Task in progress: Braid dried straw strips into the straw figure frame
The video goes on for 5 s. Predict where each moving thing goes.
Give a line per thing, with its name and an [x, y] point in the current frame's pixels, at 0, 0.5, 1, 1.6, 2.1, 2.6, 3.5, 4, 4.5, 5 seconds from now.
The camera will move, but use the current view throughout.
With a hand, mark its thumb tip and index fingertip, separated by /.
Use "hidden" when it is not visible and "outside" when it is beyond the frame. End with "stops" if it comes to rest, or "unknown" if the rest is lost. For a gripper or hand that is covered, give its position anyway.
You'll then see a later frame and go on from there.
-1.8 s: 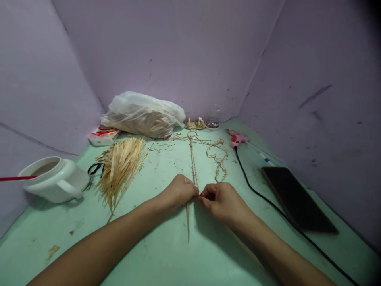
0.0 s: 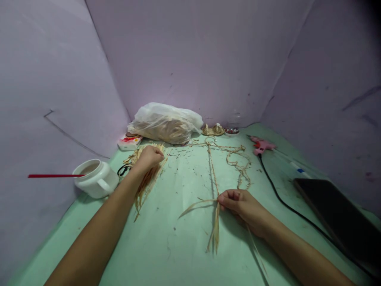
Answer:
dried straw strip: hidden [163, 155] [179, 186] [193, 203] [193, 212] [190, 221] [208, 278] [244, 250] [247, 255] [254, 260]
left hand: [162, 158]/[162, 159] [164, 158]/[164, 160] [176, 184]/[174, 188] [194, 193]/[195, 193] [207, 203]/[211, 203] [210, 202]/[209, 206] [224, 221]/[228, 214] [220, 198]/[220, 190] [221, 202]/[220, 205] [220, 200]/[217, 202]
right hand: [215, 198]/[223, 207] [216, 197]/[223, 206] [216, 197]/[223, 206] [217, 198]/[223, 206] [217, 198]/[223, 205] [218, 198]/[222, 205] [219, 199]/[222, 202] [219, 196]/[225, 203] [220, 196]/[222, 201] [223, 197]/[221, 202]

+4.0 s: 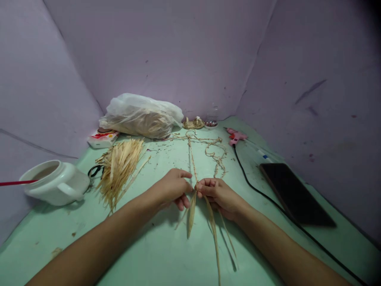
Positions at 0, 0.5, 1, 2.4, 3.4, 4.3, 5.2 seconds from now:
dried straw strip: [215, 234] [218, 238] [224, 241] [196, 242] [196, 246] [195, 246] [187, 245]
left hand: [195, 189]/[197, 181] [197, 192]/[196, 195] [196, 191]/[193, 194] [196, 197]/[197, 198] [197, 196]/[198, 197] [194, 198]/[196, 201] [191, 189]/[194, 189]
right hand: [195, 188]/[200, 193] [196, 188]/[198, 192] [199, 187]/[198, 192] [198, 192]/[200, 194] [203, 197]/[204, 198] [195, 193]/[199, 199] [193, 189]/[199, 194]

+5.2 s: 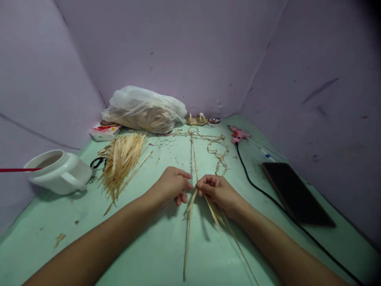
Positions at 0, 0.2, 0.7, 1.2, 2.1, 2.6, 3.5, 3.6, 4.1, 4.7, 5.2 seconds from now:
dried straw strip: [188, 237] [183, 235] [181, 231] [182, 230] [185, 232] hidden hidden hidden hidden hidden hidden
left hand: [193, 184]/[196, 184] [199, 194]/[202, 195] [197, 192]/[194, 195] [196, 192]/[195, 197] [199, 195]/[197, 198] [193, 200]/[194, 203] [202, 192]/[200, 199] [198, 193]/[196, 199] [196, 195]/[192, 199] [195, 197]/[196, 200] [195, 197]/[193, 201]
right hand: [195, 183]/[200, 189] [195, 186]/[199, 189] [203, 189]/[200, 191] [202, 198]/[203, 203] [198, 190]/[200, 195] [198, 190]/[201, 192] [196, 192]/[200, 191] [198, 193]/[199, 193] [202, 197]/[202, 202] [199, 208]/[200, 214] [195, 192]/[199, 196]

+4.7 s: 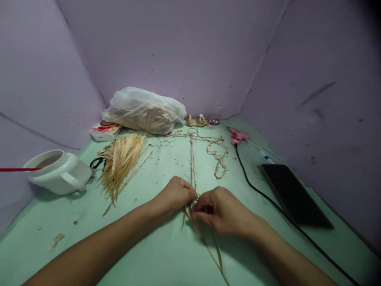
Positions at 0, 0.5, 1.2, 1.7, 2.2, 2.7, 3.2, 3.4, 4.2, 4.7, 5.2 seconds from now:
left hand: [194, 199]/[195, 201] [194, 198]/[192, 203] [201, 215]/[195, 220] [197, 199]/[197, 202] [190, 199]/[191, 203] [193, 202]/[195, 202] [195, 200]/[196, 202] [191, 200]/[194, 203] [195, 218]/[201, 210] [196, 198]/[200, 199] [194, 201]/[193, 203]
right hand: [198, 210]/[199, 215] [194, 193]/[198, 197] [195, 193]/[200, 195] [195, 199]/[197, 196] [202, 202]/[198, 204] [195, 212]/[199, 219] [195, 194]/[197, 197] [198, 196]/[198, 199] [195, 196]/[200, 196] [196, 197]/[199, 197] [202, 199]/[199, 202]

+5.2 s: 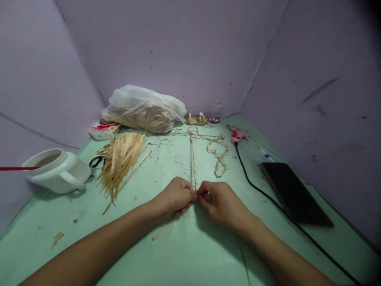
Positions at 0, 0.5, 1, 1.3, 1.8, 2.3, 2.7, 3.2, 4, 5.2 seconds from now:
left hand: [194, 200]/[193, 202] [193, 201]/[191, 202] [198, 201]/[196, 200] [197, 200]/[195, 199] [193, 200]/[191, 208] [200, 235]/[203, 224] [196, 197]/[200, 196] [195, 202]/[193, 205] [201, 204]/[199, 209] [194, 206]/[193, 212]
right hand: [202, 198]/[198, 200] [201, 208]/[202, 217] [202, 201]/[212, 209] [196, 194]/[198, 198] [199, 198]/[203, 201] [195, 197]/[200, 199] [194, 197]/[200, 199] [204, 200]/[200, 203] [202, 211]/[201, 216] [198, 199]/[199, 199]

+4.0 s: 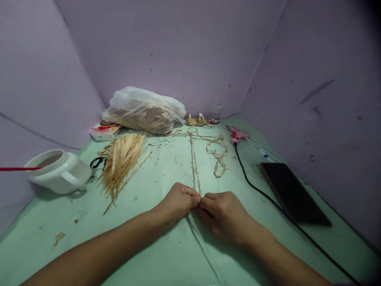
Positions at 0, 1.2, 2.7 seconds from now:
left hand: [200, 204]/[198, 209] [194, 206]/[193, 211] [185, 166]/[193, 160]
right hand: [202, 211]/[201, 216] [197, 199]/[199, 199] [194, 191]/[198, 193]

